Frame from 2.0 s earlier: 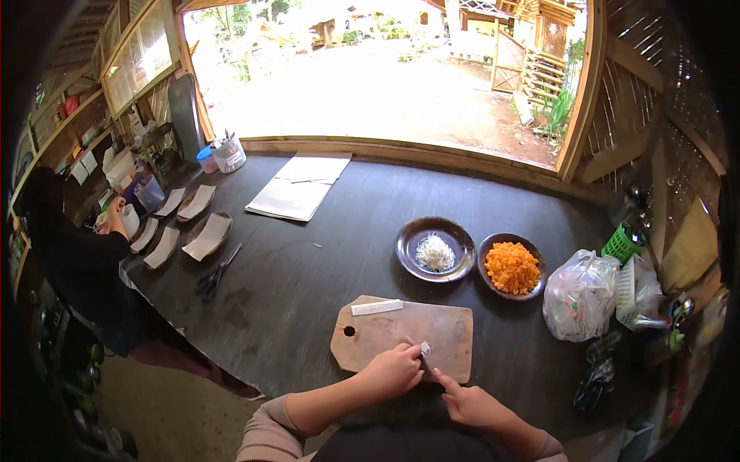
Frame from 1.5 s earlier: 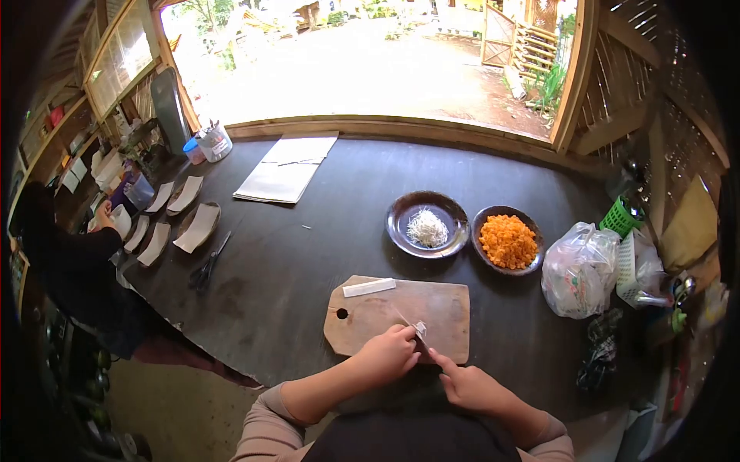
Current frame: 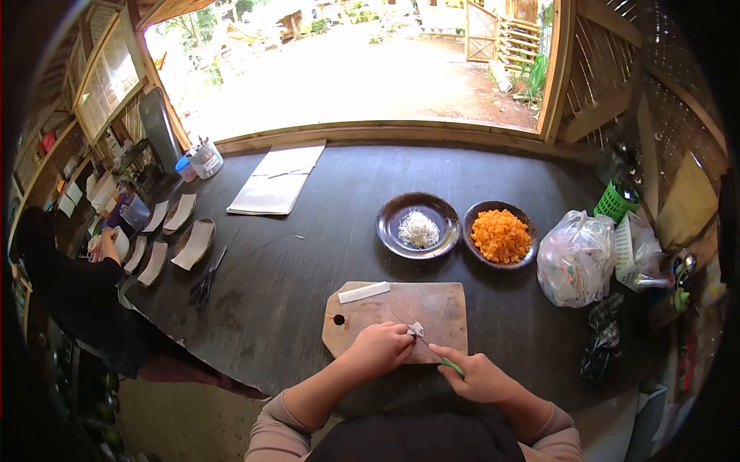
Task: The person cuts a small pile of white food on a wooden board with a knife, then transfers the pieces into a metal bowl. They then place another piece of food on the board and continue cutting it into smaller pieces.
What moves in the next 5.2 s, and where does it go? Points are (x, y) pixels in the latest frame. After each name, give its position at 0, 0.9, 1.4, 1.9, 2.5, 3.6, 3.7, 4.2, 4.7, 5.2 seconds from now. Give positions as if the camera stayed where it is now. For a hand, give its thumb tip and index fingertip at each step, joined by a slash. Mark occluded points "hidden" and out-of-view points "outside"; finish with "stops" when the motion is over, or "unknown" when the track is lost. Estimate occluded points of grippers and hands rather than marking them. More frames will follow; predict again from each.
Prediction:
left hand: (409, 345)/(405, 343) (409, 342)/(410, 337) (409, 343)/(409, 337) (409, 343)/(409, 337) (409, 343)/(409, 337) (413, 345)/(408, 342) (413, 344)/(409, 342) (413, 346)/(407, 345) (413, 345)/(410, 342) (411, 331)/(413, 324)
right hand: (441, 369)/(432, 342) (446, 361)/(435, 340) stops

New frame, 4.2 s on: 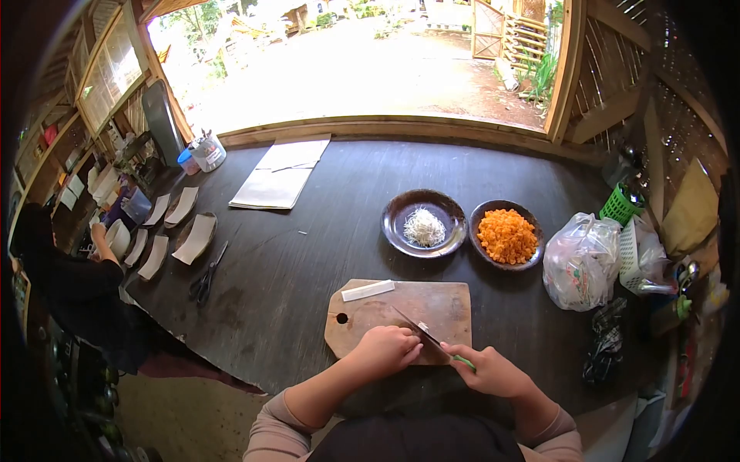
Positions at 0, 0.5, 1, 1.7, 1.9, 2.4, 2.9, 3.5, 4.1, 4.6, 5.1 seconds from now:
left hand: (417, 347)/(411, 346) (417, 346)/(414, 343) (416, 332)/(417, 325) (408, 341)/(401, 334) (413, 336)/(412, 329) (410, 338)/(418, 329) (409, 341)/(417, 330) stops

